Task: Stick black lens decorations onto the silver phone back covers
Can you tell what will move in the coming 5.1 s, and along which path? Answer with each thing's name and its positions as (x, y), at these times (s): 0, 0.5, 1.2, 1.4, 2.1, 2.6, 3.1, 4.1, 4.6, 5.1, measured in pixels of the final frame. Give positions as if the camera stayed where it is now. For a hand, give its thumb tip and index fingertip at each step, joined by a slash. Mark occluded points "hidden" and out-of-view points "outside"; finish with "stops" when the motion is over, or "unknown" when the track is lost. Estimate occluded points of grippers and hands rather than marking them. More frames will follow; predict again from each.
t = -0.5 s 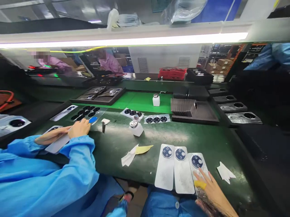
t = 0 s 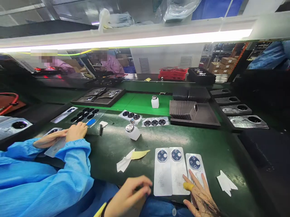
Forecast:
silver phone back cover: (198, 175) (198, 181) (198, 181) (198, 181) (198, 181) (198, 181) (198, 181) (198, 181) (198, 181) (209, 192)
silver phone back cover: (179, 171) (179, 171) (179, 171) (179, 171) (179, 171) (179, 171) (179, 171) (179, 171) (179, 171) (188, 178)
sheet of black lens decorations: (155, 122) (155, 122) (170, 136) (183, 137) (187, 141) (195, 138) (195, 138) (188, 141) (187, 134) (187, 134)
left hand: (152, 181)/(153, 186) (163, 124)/(162, 120) (174, 138)/(174, 137) (186, 141)/(184, 144) (193, 146)/(191, 149) (192, 148)/(194, 151) (182, 125)/(178, 126) (186, 129)/(193, 127) (189, 158)/(198, 156) (204, 205)/(210, 187)
right hand: (185, 196)/(179, 180) (198, 183)/(191, 177) (195, 145)/(193, 143) (196, 143)/(195, 140) (199, 143)/(198, 144) (211, 133)/(211, 135) (223, 130)/(205, 132) (202, 143)/(201, 137) (213, 139)/(212, 136) (205, 141)/(205, 139)

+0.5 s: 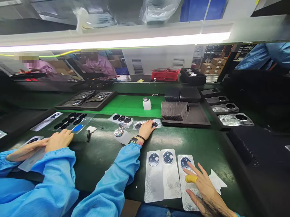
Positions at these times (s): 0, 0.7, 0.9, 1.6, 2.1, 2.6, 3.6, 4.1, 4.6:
silver phone back cover: (189, 182) (189, 182) (189, 182) (189, 182) (189, 182) (189, 182) (189, 182) (189, 182) (200, 193)
silver phone back cover: (171, 174) (171, 174) (171, 174) (171, 174) (171, 174) (171, 174) (171, 174) (171, 174) (179, 181)
sheet of black lens decorations: (147, 125) (161, 138) (174, 139) (177, 142) (185, 140) (184, 139) (179, 142) (177, 136) (177, 136)
left hand: (156, 126)/(155, 122) (166, 140)/(166, 139) (178, 142)/(176, 145) (184, 147)/(183, 151) (183, 149)/(186, 153) (173, 127)/(168, 128) (178, 130)/(185, 128) (180, 159)/(190, 157) (196, 207)/(201, 188)
right hand: (190, 185)/(183, 179) (186, 146)/(184, 144) (187, 144)/(186, 141) (190, 143)/(189, 145) (201, 133)/(202, 135) (212, 130)/(195, 133) (193, 144)/(192, 137) (203, 139)/(202, 136) (196, 141)/(196, 139)

